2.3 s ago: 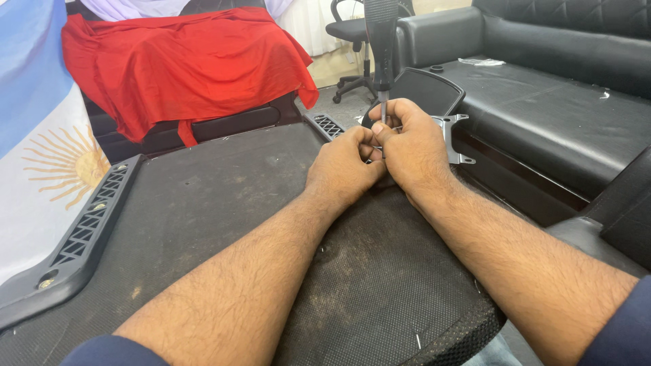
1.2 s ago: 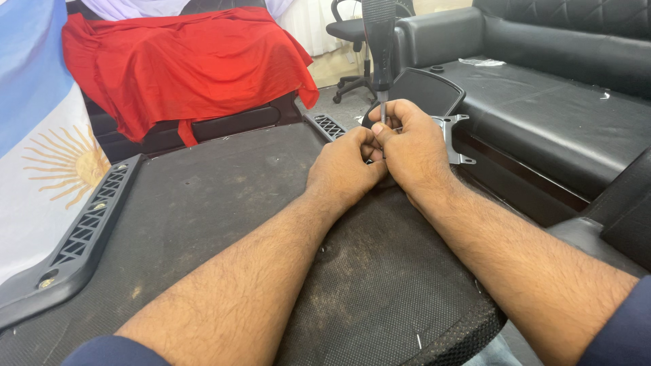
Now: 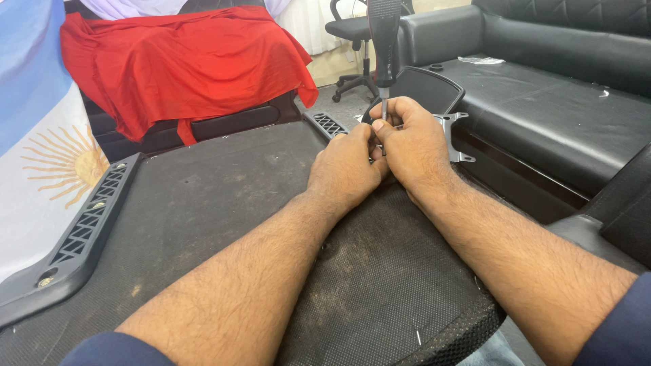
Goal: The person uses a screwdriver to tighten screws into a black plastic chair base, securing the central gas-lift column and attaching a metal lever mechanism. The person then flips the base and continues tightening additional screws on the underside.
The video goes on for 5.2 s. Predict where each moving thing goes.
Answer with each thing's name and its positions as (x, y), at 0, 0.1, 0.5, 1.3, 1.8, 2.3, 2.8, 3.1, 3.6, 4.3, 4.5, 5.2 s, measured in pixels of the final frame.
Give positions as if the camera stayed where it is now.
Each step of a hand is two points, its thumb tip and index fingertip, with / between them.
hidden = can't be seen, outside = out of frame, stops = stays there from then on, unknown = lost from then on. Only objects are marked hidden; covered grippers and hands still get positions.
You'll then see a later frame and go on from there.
left hand: (391, 157)/(370, 149) (391, 157)/(370, 148) (390, 158)/(369, 145) (389, 157)/(373, 146) (386, 156)/(371, 142) (384, 156)/(370, 139) (388, 159)/(377, 141) (381, 160)/(372, 145) (386, 162)/(378, 144) (383, 161)/(374, 141) (383, 165)/(375, 141) (379, 150)/(374, 143)

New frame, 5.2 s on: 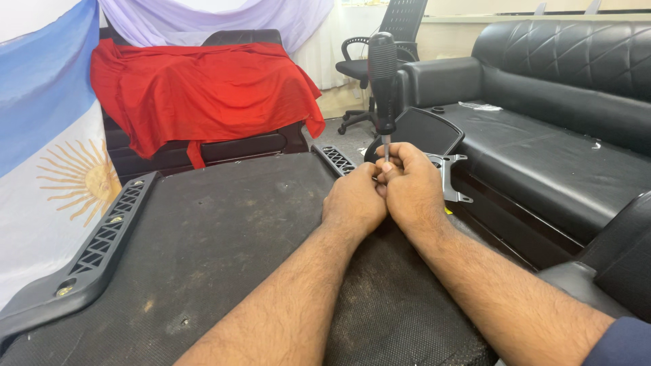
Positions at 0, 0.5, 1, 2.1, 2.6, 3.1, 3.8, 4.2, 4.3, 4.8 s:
black-handled screwdriver: (384, 112) (395, 112) (386, 115) (392, 112) (391, 112) (394, 114) (402, 113) (402, 113) (400, 113) (389, 115)
left hand: (384, 186)/(379, 179) (384, 191)/(378, 181) (390, 194)/(381, 180) (388, 195)/(383, 178) (390, 197)/(380, 177) (387, 196)/(377, 177) (391, 198)/(380, 173) (389, 197)/(378, 174) stops

